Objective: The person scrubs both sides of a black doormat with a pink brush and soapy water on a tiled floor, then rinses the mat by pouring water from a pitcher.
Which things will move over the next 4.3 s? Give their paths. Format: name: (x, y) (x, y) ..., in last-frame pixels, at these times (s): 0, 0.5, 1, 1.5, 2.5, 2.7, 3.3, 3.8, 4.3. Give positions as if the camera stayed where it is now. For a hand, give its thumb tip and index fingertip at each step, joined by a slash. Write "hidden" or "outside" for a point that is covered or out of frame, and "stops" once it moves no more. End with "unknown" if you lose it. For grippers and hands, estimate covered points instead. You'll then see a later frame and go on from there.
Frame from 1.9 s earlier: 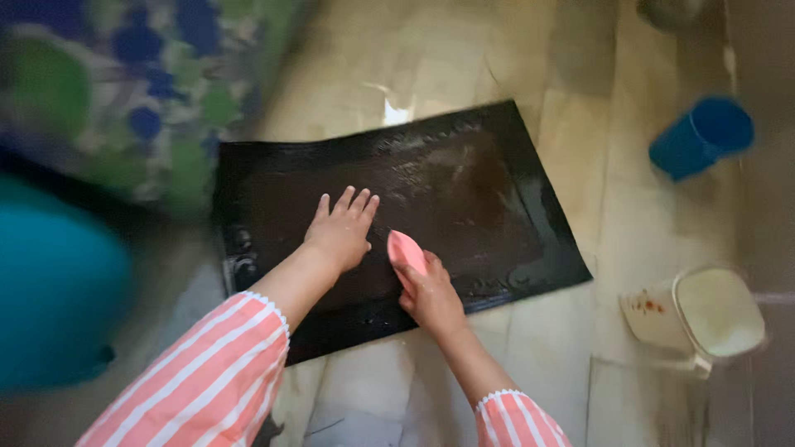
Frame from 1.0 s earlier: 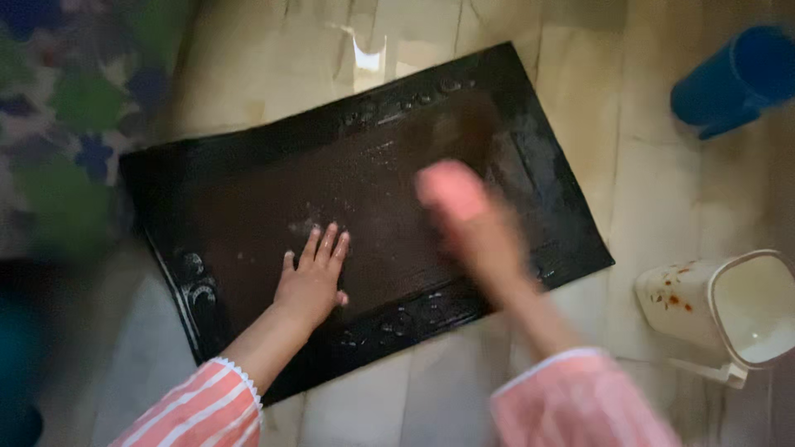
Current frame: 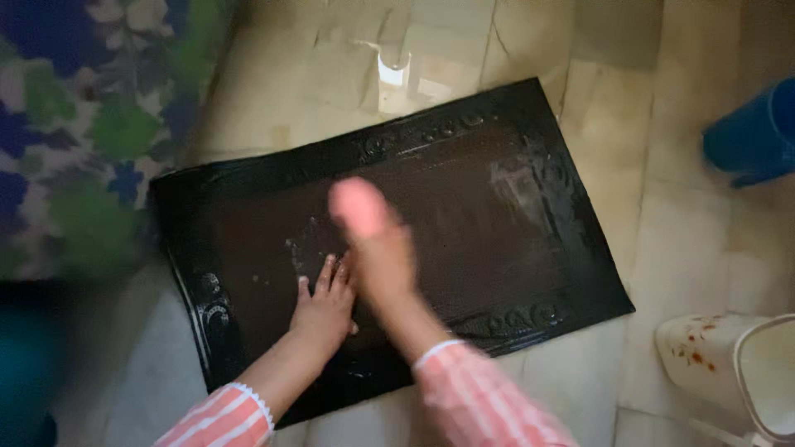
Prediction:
pink scrub brush: (360, 211) (459, 165) (540, 114) (454, 119) (356, 189) (462, 195) (513, 287) (438, 329) (375, 319)
left hand: (352, 333)/(355, 270) (355, 329)/(360, 265) (353, 324)/(330, 238) (355, 328)/(331, 243) (357, 327)/(337, 242) (352, 327)/(333, 242) (345, 329)/(324, 245) (343, 325)/(321, 244) (324, 327)/(308, 257)
right hand: (377, 236)/(372, 212) (443, 181)/(447, 163) (522, 110)/(530, 110) (450, 131)/(449, 131) (377, 216)/(373, 185) (460, 215)/(462, 198) (498, 297)/(485, 280) (429, 346)/(433, 325) (378, 351)/(353, 316)

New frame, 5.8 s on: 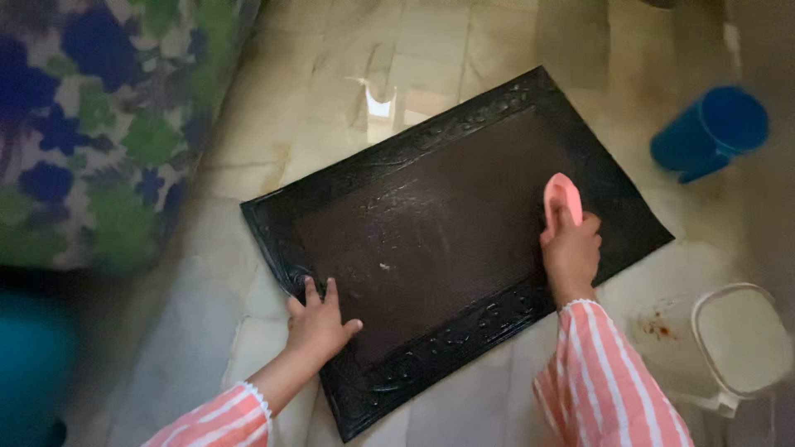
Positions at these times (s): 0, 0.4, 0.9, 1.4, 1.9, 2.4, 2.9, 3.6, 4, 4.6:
black doormat with brown center: (441, 242) (449, 231) (449, 231) (431, 237) (496, 243) (490, 266) (505, 230) (478, 248) (445, 212) (467, 239)
pink scrub brush: (563, 205) (341, 272) (516, 240) (550, 311) (579, 341) stops
cream floral pitcher: (717, 341) (717, 341) (717, 341) (717, 341) (745, 344) (610, 282) (579, 434) (679, 400) (724, 388) (631, 321)
left hand: (357, 329)/(327, 278) (337, 334)/(314, 271) (345, 338)/(309, 274) (312, 281)/(270, 261) (410, 195)/(402, 166) (492, 202)/(470, 179) (453, 265)/(450, 202) (361, 186)/(349, 154) (340, 93)/(323, 9) (411, 230)/(421, 169)
right hand: (544, 235)/(560, 201) (349, 305)/(343, 275) (506, 258)/(502, 249) (532, 334)/(580, 324) (750, 384)/(733, 356) (698, 374)/(651, 357) outside (707, 428)/(672, 417) (754, 417)/(705, 396) (621, 349)/(571, 328)

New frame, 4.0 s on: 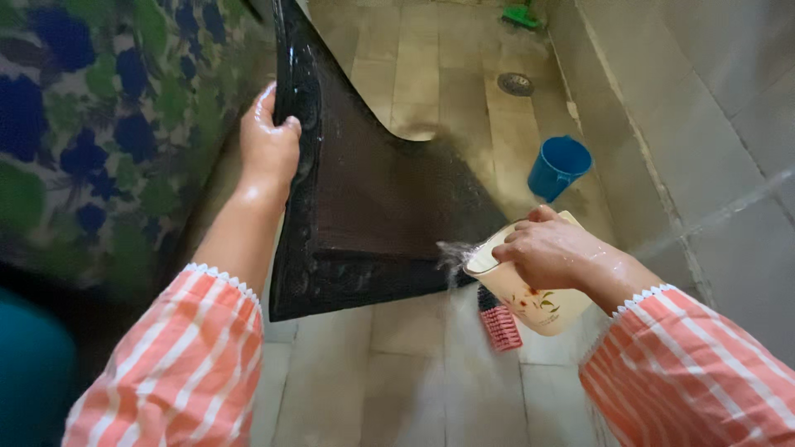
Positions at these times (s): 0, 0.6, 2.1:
black doormat with brown center: (366, 199) (385, 220) (457, 141)
cream floral pitcher: (537, 279) (481, 246) (681, 199)
left hand: (296, 121)/(286, 83) (345, 209)/(348, 171) (357, 166)/(356, 160)
right hand: (528, 269)/(508, 267) (458, 243)/(438, 245) (684, 239)/(676, 225)

